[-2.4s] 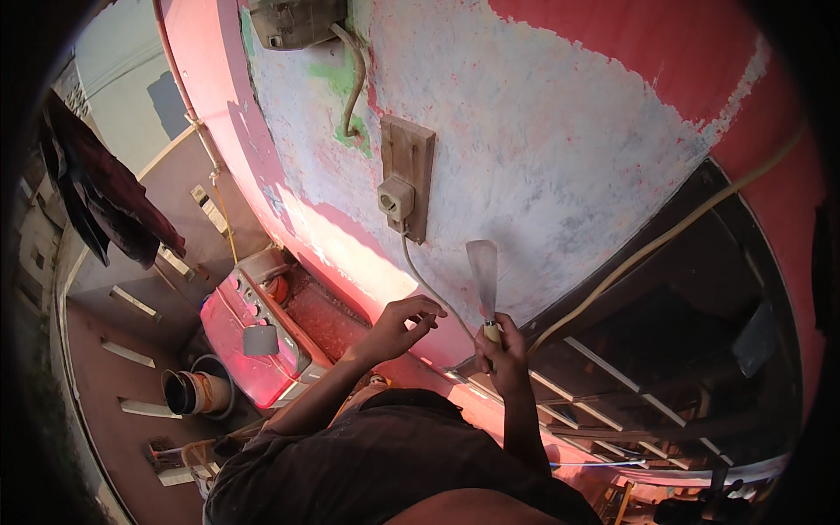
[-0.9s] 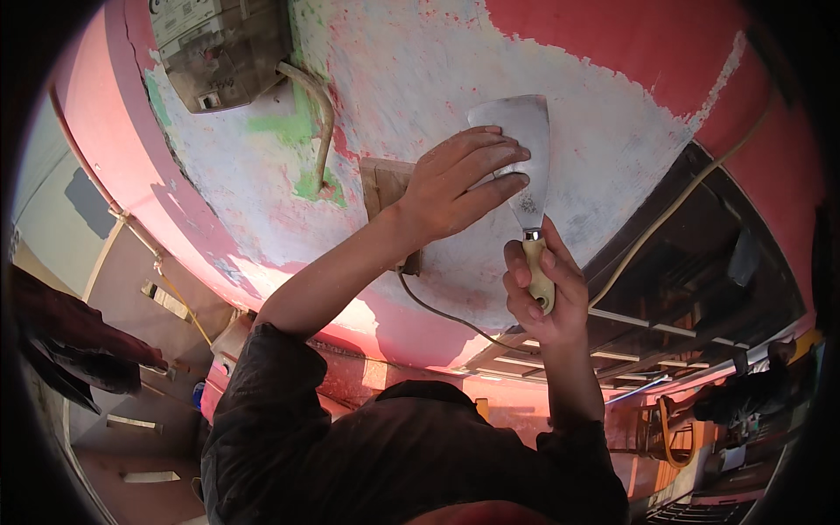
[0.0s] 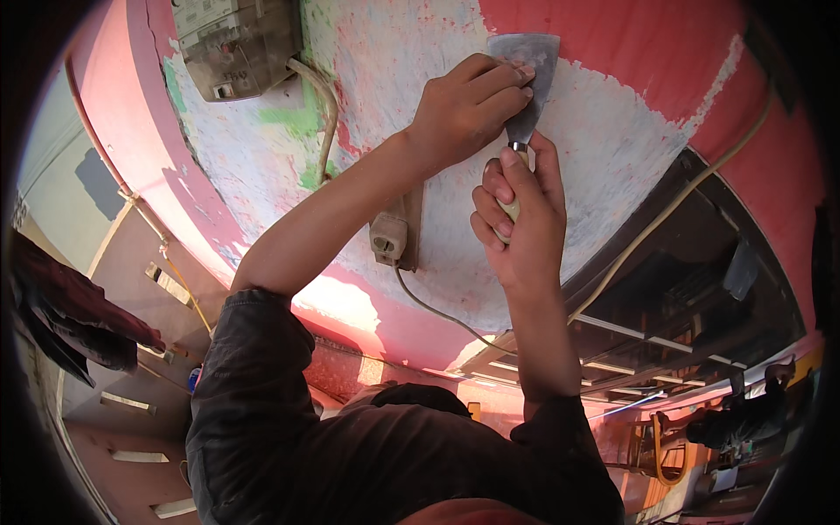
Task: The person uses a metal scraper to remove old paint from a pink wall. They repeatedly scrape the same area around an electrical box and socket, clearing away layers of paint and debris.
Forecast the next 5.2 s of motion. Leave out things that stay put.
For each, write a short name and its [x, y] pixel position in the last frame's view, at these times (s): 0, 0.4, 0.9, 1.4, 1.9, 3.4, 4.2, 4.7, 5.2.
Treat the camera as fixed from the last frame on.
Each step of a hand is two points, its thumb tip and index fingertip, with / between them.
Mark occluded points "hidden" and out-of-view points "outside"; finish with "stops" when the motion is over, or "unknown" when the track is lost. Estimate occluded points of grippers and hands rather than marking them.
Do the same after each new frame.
metal paint scraper with cream handle: [521, 121] [514, 87] [522, 111] [513, 71] [508, 28] [488, 85] [464, 80] [453, 39] [438, 6]
left hand: [509, 93]/[521, 89] [501, 65]/[516, 60] [505, 81]/[519, 80] [511, 47]/[509, 39] [499, 4]/outside [463, 66]/[481, 53] [427, 48]/[453, 40] [425, 18]/[436, 13] outside
right hand: [508, 148]/[511, 124] [494, 113]/[500, 89] [505, 128]/[511, 107] [497, 94]/[503, 77] [493, 45]/[499, 30] [481, 108]/[481, 88] [480, 86]/[479, 101] [469, 47]/[474, 75] [456, 16]/[460, 39]

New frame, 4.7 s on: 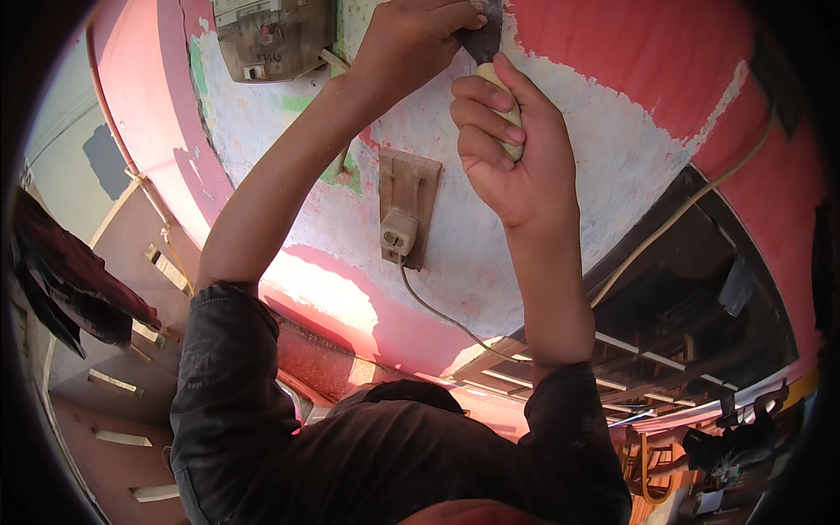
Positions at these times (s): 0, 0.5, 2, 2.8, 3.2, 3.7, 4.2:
metal paint scraper with cream handle: [483, 51] [472, 19] [506, 334] [482, 331] [417, 305] [442, 290] [473, 299]
left hand: [457, 29]/[468, 25] [452, 2]/outside [421, 328]/[421, 323] [445, 351]/[449, 347] [402, 337]/[407, 330] [419, 324]/[421, 323] [448, 332]/[454, 324]
right hand: [498, 60]/[501, 85] [489, 30]/[491, 51] [498, 372]/[503, 352] [464, 364]/[469, 348] [411, 336]/[411, 322] [443, 321]/[439, 308] [477, 328]/[471, 314]

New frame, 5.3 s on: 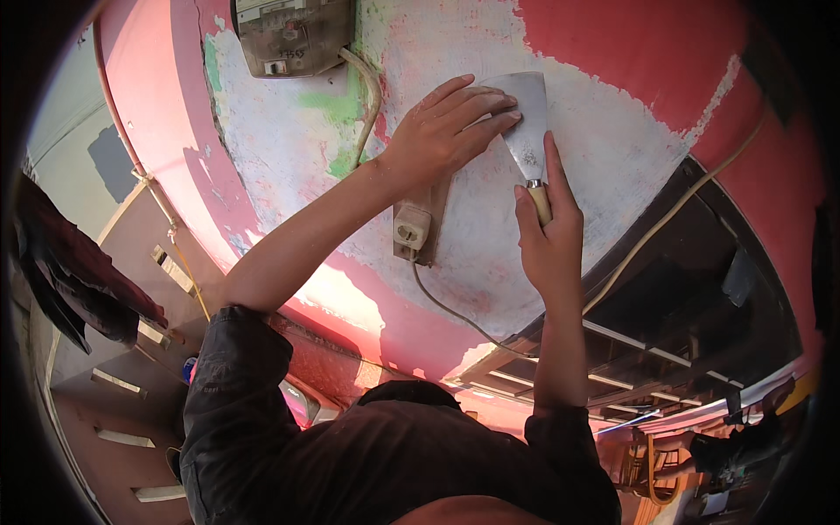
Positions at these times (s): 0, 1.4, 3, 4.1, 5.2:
metal paint scraper with cream handle: [530, 157] [511, 128] [508, 93] [504, 23] [509, 76]
left hand: [484, 138]/[513, 120] [480, 90]/[508, 83] [482, 50]/[494, 48] outside [483, 29]/[497, 27]
right hand: [522, 193]/[548, 139] [517, 152]/[517, 128] [522, 114]/[527, 107] [515, 49]/[522, 51] [519, 91]/[528, 108]

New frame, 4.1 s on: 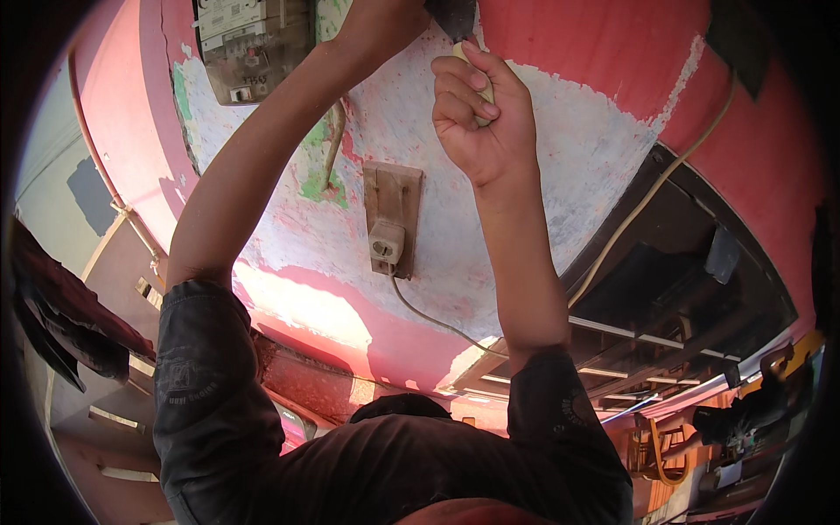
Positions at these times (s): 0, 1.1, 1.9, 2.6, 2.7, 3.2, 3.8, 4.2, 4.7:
metal paint scraper with cream handle: [459, 30] [467, 83] [462, 24] [489, 299] [494, 299] [542, 299] [554, 302] [551, 287] [521, 168]
left hand: [433, 3]/outside [439, 38]/[453, 34] outside [405, 304]/[422, 292] [421, 316]/[438, 304] [475, 319]/[487, 315] [481, 307]/[492, 302] [460, 285]/[478, 278] [454, 152]/[482, 131]
right hand: [471, 56]/[478, 57] [477, 98]/[488, 113] [474, 36]/[485, 55] [496, 329]/[493, 308] [499, 334]/[497, 314] [532, 340]/[538, 313] [547, 340]/[552, 314] [547, 321]/[545, 293] [540, 202]/[525, 174]

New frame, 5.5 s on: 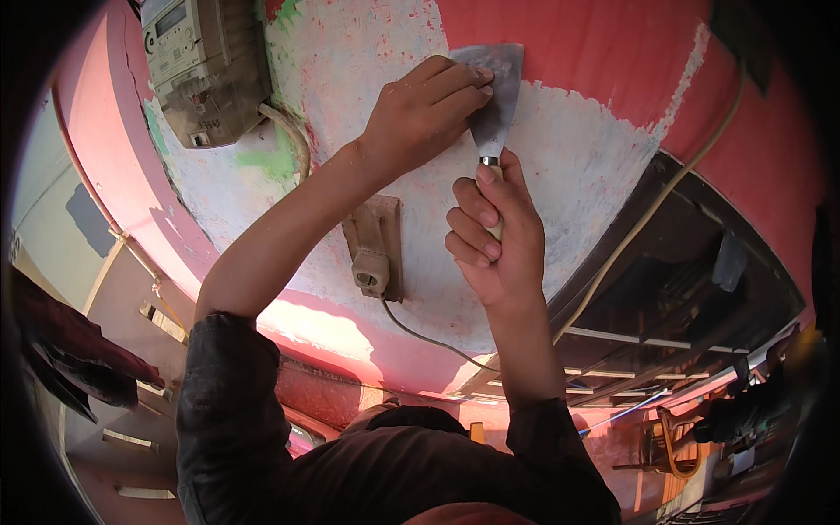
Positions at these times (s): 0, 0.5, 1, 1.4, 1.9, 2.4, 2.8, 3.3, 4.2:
metal paint scraper with cream handle: [490, 139] [483, 138] [475, 146] [454, 153] [447, 135] [442, 132] [470, 174] [516, 378] [542, 370]
left hand: [465, 109]/[481, 102] [454, 93]/[475, 87] [447, 89]/[472, 83] [421, 110]/[444, 101] [418, 87]/[444, 77] [400, 70]/[435, 59] [420, 156]/[447, 145] [481, 397]/[491, 391] [496, 394]/[501, 395]
right hand: [488, 175]/[487, 158] [468, 166]/[476, 154] [455, 165]/[467, 148] [457, 175]/[461, 161] [460, 165]/[459, 145] [451, 149]/[454, 135] [479, 215]/[478, 191] [500, 414]/[512, 388] [515, 396]/[535, 379]

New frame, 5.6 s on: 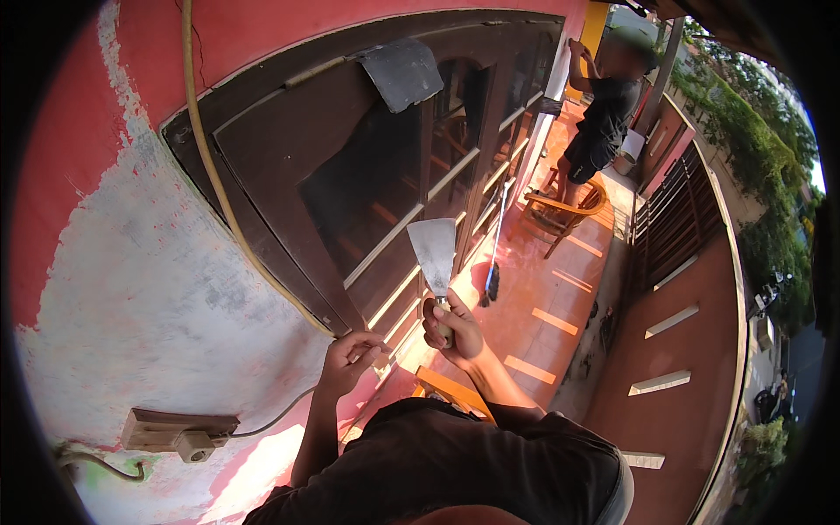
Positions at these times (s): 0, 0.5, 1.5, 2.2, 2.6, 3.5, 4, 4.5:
metal paint scraper with cream handle: [438, 278] [469, 263] [251, 320] [102, 379] [91, 374] [100, 383] [104, 384] [78, 382]
left hand: [376, 351]/[379, 342] [357, 348]/[360, 343] [250, 438]/[249, 432] [113, 480]/[100, 469] [80, 416]/[64, 387] [73, 380]/[68, 375] [84, 389]/[77, 378] [59, 382]/[49, 370]
right hand: [437, 309]/[429, 291] [471, 288]/[459, 272] [293, 359]/[249, 291] [157, 412]/[99, 350] [131, 411]/[94, 327] [133, 401]/[107, 383] [131, 400]/[107, 380] [107, 396]/[83, 374]

